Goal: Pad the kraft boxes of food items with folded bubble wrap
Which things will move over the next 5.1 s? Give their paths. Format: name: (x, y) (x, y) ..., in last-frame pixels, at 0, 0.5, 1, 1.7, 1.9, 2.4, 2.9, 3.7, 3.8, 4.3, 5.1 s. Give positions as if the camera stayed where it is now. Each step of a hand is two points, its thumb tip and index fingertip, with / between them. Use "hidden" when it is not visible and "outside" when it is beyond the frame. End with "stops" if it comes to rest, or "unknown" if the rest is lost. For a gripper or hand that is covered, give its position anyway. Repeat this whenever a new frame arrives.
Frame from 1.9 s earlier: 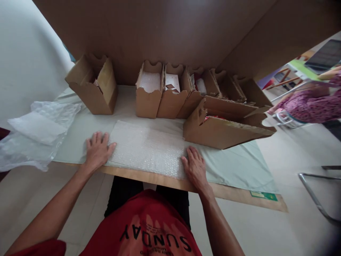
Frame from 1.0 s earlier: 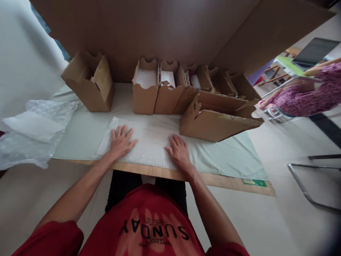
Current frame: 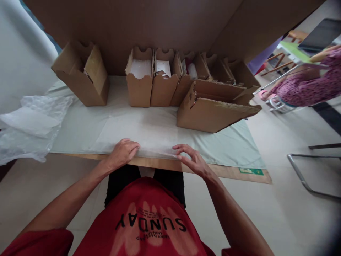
large bubble wrap sheet: (141, 135) (144, 137) (145, 140) (144, 140) (147, 141) (144, 140) (141, 138) (145, 140) (146, 140) (145, 142) (140, 143)
left hand: (137, 148)/(140, 149) (110, 144)/(114, 139) (110, 133)/(108, 135) (114, 129)/(111, 131) (114, 129)/(111, 131) (120, 130)/(117, 122) (156, 152)/(158, 141) (111, 133)/(106, 131) (112, 133)/(107, 135) (125, 113)/(126, 114) (125, 169)/(137, 164)
right hand: (177, 157)/(174, 153) (176, 153)/(174, 153) (179, 148)/(179, 152) (179, 148)/(179, 152) (180, 149)/(181, 154) (179, 149)/(183, 146) (174, 144)/(173, 142) (175, 143)/(176, 138) (175, 143)/(176, 141) (162, 163)/(163, 147) (145, 177)/(142, 172)

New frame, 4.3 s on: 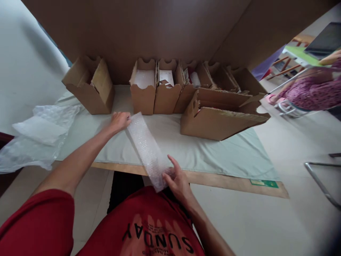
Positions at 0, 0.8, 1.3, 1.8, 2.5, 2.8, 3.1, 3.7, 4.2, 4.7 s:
large bubble wrap sheet: (148, 151) (142, 152) (143, 142) (145, 140) (144, 141) (144, 140) (142, 139) (142, 138) (142, 137) (143, 141)
left hand: (128, 121)/(129, 122) (127, 179)/(139, 174) (133, 161)/(133, 165) (135, 153)/(135, 152) (134, 154)/(134, 143) (135, 154)/(141, 150) (139, 163)/(140, 153) (133, 148)/(133, 150) (133, 148)/(137, 142) (136, 150)/(137, 144)
right hand: (165, 173)/(166, 156) (147, 189)/(144, 182) (150, 167)/(150, 160) (151, 153)/(151, 154) (152, 153)/(157, 140) (149, 165)/(145, 160) (150, 156)/(147, 157) (149, 147)/(149, 140) (147, 156)/(145, 148) (150, 145)/(147, 144)

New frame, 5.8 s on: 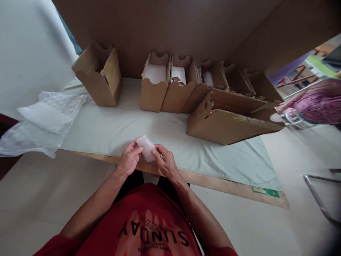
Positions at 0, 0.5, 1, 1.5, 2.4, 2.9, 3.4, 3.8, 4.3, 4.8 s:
large bubble wrap sheet: (147, 148) (168, 162) (219, 147) (268, 98) (245, 120) (253, 120) (247, 122) (225, 138) (207, 136) (131, 100)
kraft box with red snack packets: (230, 118) (230, 118) (230, 118) (230, 118) (230, 118) (230, 118) (230, 126) (207, 139) (193, 136) (117, 119)
left hand: (143, 146)/(144, 140) (167, 165)/(170, 143) (195, 146)/(202, 130) (213, 126)/(219, 127) (216, 122)/(223, 120) (215, 122)/(207, 103) unknown
right hand: (152, 150)/(149, 148) (173, 160)/(171, 160) (232, 148)/(229, 145) (280, 102)/(273, 99) (248, 119)/(248, 120) (313, 135)/(309, 132) (250, 133)/(244, 130) (230, 152)/(223, 150) (211, 152)/(207, 148) (142, 111)/(144, 101)

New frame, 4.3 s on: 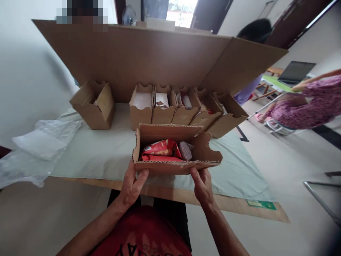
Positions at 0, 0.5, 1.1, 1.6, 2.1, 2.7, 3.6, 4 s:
large bubble wrap sheet: (185, 151) (117, 124) (114, 117) (113, 113) (119, 100) (122, 95) (119, 95) (119, 95)
kraft box with red snack packets: (175, 151) (106, 141) (109, 132) (107, 128) (117, 112) (120, 108) stops
kraft box with folded side flap: (94, 105) (94, 105) (94, 105) (94, 105) (94, 105) (94, 105) (97, 104) (91, 115)
left hand: (146, 167)/(144, 156) (99, 170)/(93, 159) (125, 164)/(106, 153) (125, 162)/(110, 151) (128, 142)/(119, 130) (122, 130)/(112, 119) (102, 106)/(98, 100) (91, 119)/(91, 123)
right hand: (192, 166)/(190, 162) (128, 133)/(131, 123) (127, 139)/(125, 130) (123, 149)/(123, 137) (144, 109)/(145, 101) (148, 112)/(147, 112) (163, 153)/(160, 152) (162, 162)/(159, 162)

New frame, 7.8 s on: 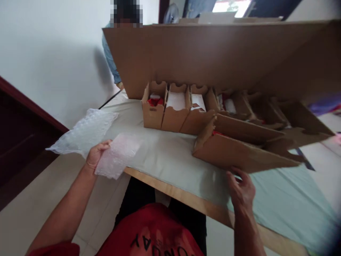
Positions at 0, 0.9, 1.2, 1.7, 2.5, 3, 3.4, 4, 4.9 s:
small bubble wrap sheet: (117, 155) (195, 174) (190, 174) (191, 184) (182, 185) (185, 183) (167, 169) (161, 164) (159, 162)
left hand: (108, 142)/(108, 146) (176, 168)/(176, 165) (172, 178)/(176, 174) (181, 184)/(184, 178) (178, 177)/(176, 180) (166, 160)/(164, 161) (152, 151)/(150, 152) (162, 173)/(165, 160) (143, 149)/(142, 151)
right hand: (230, 173)/(231, 170) (220, 183)/(219, 176) (216, 192)/(211, 177) (227, 197)/(221, 194) (205, 194)/(216, 182) (218, 180)/(217, 184) (190, 161)/(191, 160) (171, 165)/(174, 155) (179, 175)/(183, 166)

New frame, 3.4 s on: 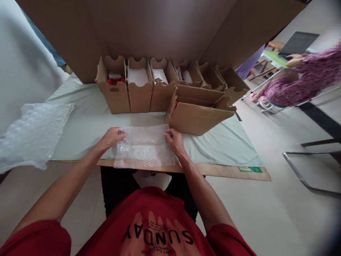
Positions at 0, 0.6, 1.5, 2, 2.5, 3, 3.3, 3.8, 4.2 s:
small bubble wrap sheet: (145, 146) (139, 145) (136, 144) (134, 144) (138, 145) (138, 144) (137, 144) (139, 144) (139, 142)
left hand: (126, 135)/(125, 136) (142, 153)/(142, 140) (116, 136)/(116, 139) (130, 143)/(132, 135) (131, 143)/(130, 132) (117, 147)/(117, 137) (123, 167)/(126, 157) (110, 155)/(117, 154) (117, 145)/(115, 149)
right hand: (164, 133)/(165, 133) (148, 143)/(149, 134) (157, 149)/(159, 140) (137, 142)/(134, 135) (154, 142)/(155, 133) (163, 157)/(161, 149) (160, 162)/(154, 158) (164, 149)/(162, 148) (160, 157)/(158, 149)

